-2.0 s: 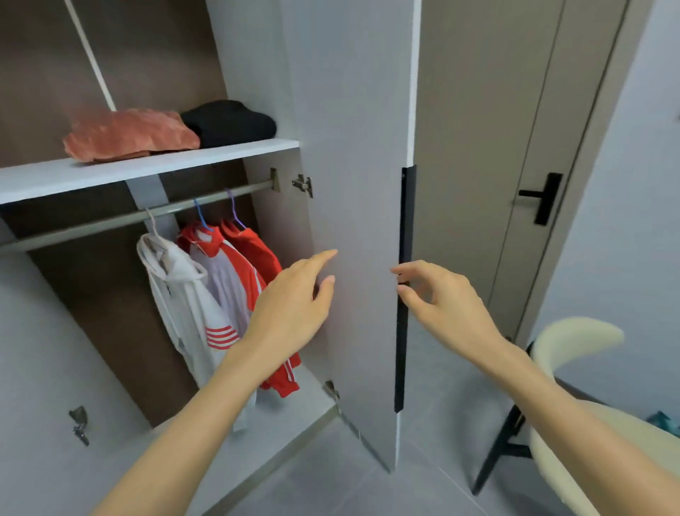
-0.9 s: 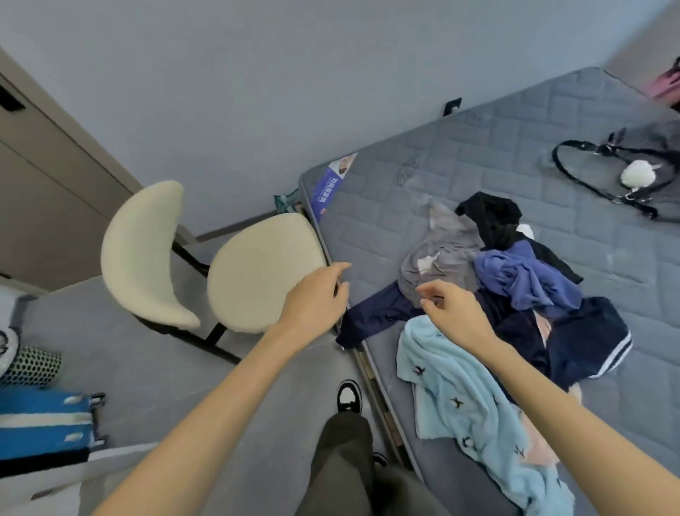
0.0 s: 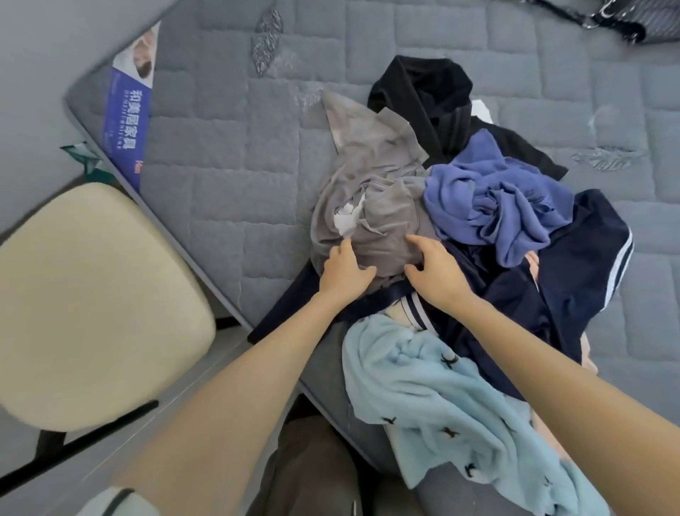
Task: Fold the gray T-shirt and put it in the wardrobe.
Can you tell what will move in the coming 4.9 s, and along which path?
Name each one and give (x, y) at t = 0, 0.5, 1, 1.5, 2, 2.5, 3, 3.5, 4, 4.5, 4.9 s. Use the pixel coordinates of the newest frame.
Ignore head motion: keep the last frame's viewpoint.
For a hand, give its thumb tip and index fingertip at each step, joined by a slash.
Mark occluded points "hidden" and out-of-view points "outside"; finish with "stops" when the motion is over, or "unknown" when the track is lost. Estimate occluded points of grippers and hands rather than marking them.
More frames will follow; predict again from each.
gray printed T-shirt: (372, 197) (361, 202) (283, 328) outside outside hidden hidden outside outside outside outside
left hand: (374, 266)/(347, 237) (329, 259)/(325, 256) (301, 450)/(273, 460) outside outside unknown
right hand: (407, 265)/(409, 235) (379, 259)/(378, 254) (304, 330)/(283, 339) unknown

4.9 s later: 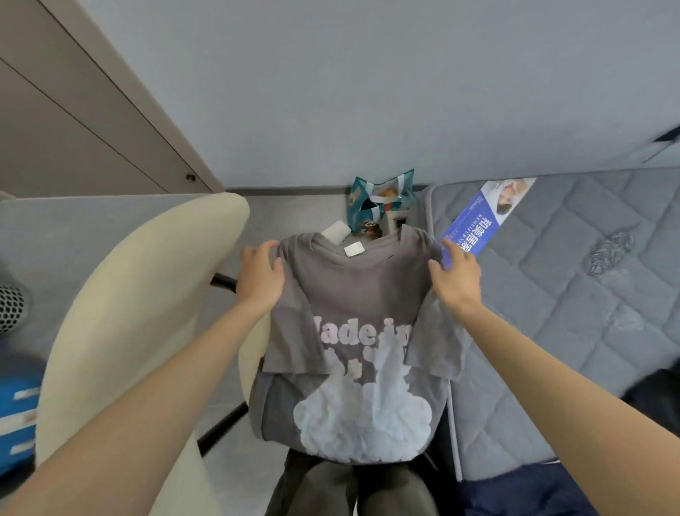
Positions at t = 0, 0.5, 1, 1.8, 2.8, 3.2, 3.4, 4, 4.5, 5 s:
gray printed T-shirt: (356, 346) (357, 348) (363, 344) (348, 342) (365, 362) (367, 359) (371, 360) (366, 351) (375, 350) (364, 354)
left hand: (275, 256)/(275, 245) (383, 319)/(387, 315) (421, 349)/(414, 354) (338, 317)/(339, 317) (380, 331)/(367, 344) (384, 364)/(379, 366) (374, 344)/(374, 351) (367, 337)/(363, 334) (360, 312)/(358, 306) (304, 356)/(274, 366)
right hand: (434, 259)/(445, 242) (440, 313)/(449, 304) (444, 315)/(452, 314) (421, 295)/(424, 295) (462, 394)/(470, 404) (463, 430)/(473, 417) (447, 373)/(454, 360) (426, 293)/(429, 290) (428, 308)/(424, 294) (335, 298)/(322, 284)

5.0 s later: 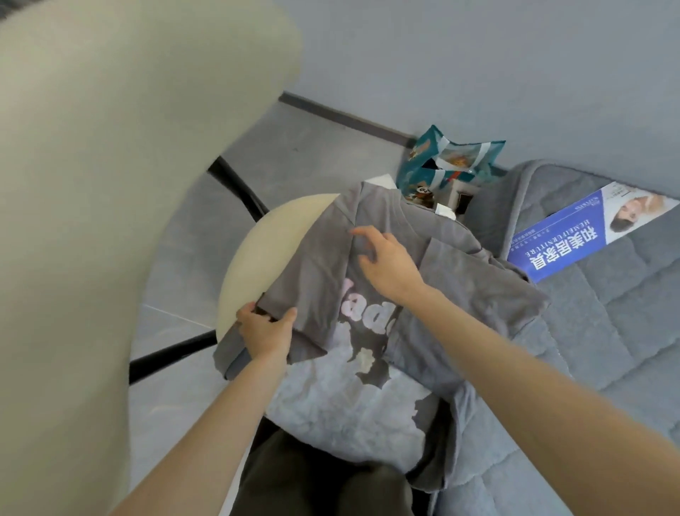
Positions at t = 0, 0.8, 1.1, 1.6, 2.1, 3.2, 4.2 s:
gray printed T-shirt: (372, 335) (357, 339) (373, 331) (369, 334) (356, 316) (366, 313) (361, 330)
left hand: (297, 308)/(258, 306) (396, 300)/(397, 295) (340, 293)/(348, 307) (337, 249)/(322, 228) (293, 237)/(284, 246) (356, 226)/(340, 182) (270, 264)/(305, 239)
right hand: (362, 253)/(352, 230) (414, 215)/(400, 221) (389, 231)/(397, 234) (355, 189)/(360, 194) (346, 210)/(357, 209) (441, 255)/(466, 231) (464, 305)/(468, 278)

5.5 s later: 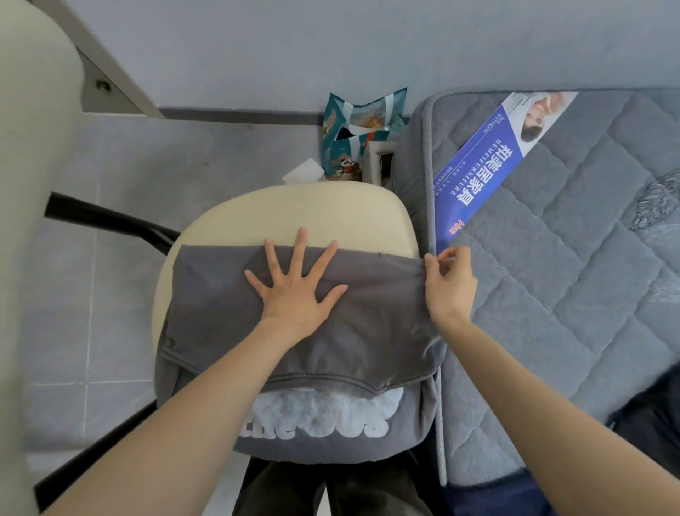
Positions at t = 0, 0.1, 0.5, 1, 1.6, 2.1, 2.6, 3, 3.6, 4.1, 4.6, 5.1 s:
gray printed T-shirt: (303, 346) (305, 345) (307, 344) (306, 346) (293, 334) (292, 297) (293, 324) (294, 329) (295, 325) (297, 323) stops
left hand: (345, 283)/(332, 241) (340, 280)/(328, 240) (288, 288)/(286, 247) (254, 281)/(251, 233) (188, 188)/(208, 179) (180, 223)/(219, 181) (153, 364)/(211, 318) (230, 368)/(244, 329) (265, 246)/(262, 238) (264, 237)/(263, 238) (267, 232)/(266, 233) (270, 229)/(270, 232)
right hand: (433, 253)/(440, 261) (429, 254)/(432, 258) (359, 297)/(359, 253) (368, 286)/(371, 247) (412, 207)/(393, 189) (429, 225)/(409, 208) (418, 401)/(387, 374) (370, 389)/(371, 373) (344, 250)/(348, 248) stops

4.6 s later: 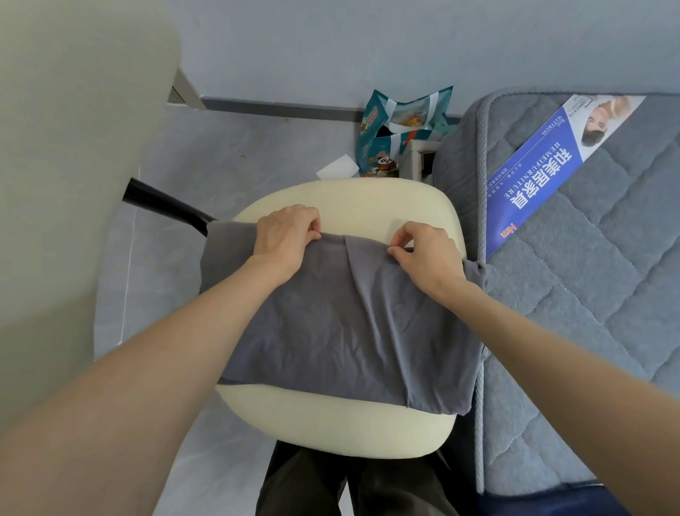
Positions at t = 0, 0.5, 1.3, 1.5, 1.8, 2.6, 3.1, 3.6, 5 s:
left hand: (317, 225)/(316, 227) (320, 223)/(318, 226) (334, 233)/(336, 216) (338, 250)/(334, 223) (335, 257)/(334, 238) (336, 253)/(337, 238) (336, 244)/(335, 246) (314, 242)/(318, 244) (374, 284)/(375, 246)
right hand: (394, 247)/(394, 246) (392, 247)/(394, 245) (454, 249)/(460, 245) (458, 264)/(461, 265) (464, 265)/(467, 265) (483, 272)/(482, 270) (447, 275)/(449, 278) (446, 271)/(447, 268) (407, 310)/(414, 269)

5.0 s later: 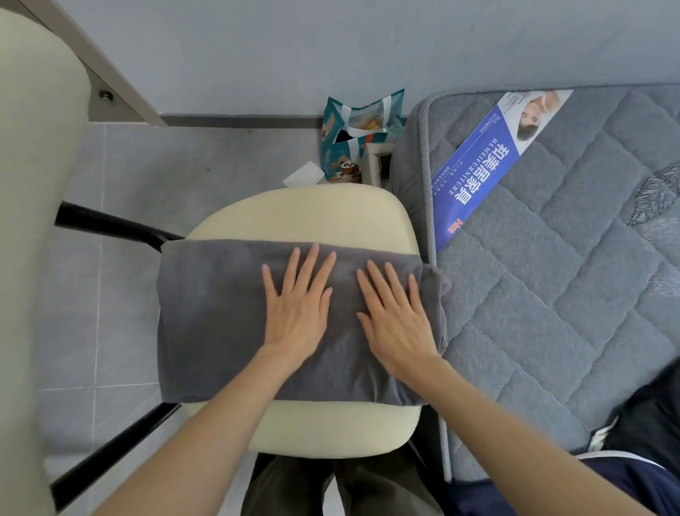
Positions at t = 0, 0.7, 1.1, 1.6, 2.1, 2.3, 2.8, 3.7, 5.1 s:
gray printed T-shirt: (301, 321) (303, 328) (319, 325) (329, 325) (321, 315) (320, 222) (317, 280) (317, 310) (318, 327)
left hand: (327, 288)/(326, 251) (265, 275)/(258, 264) (261, 349)/(250, 343) (297, 251)/(285, 257) (263, 234)/(193, 172) (243, 219)/(235, 145) (246, 338)/(244, 340) (254, 290)/(242, 299) (288, 316)/(248, 281)
right hand: (361, 311)/(365, 271) (352, 349)/(327, 319) (341, 275)/(314, 251) (365, 277)/(402, 276) (384, 244)/(418, 223) (395, 220)/(444, 85) (393, 329)/(398, 305) (364, 300)/(377, 260) (349, 320)/(384, 272)

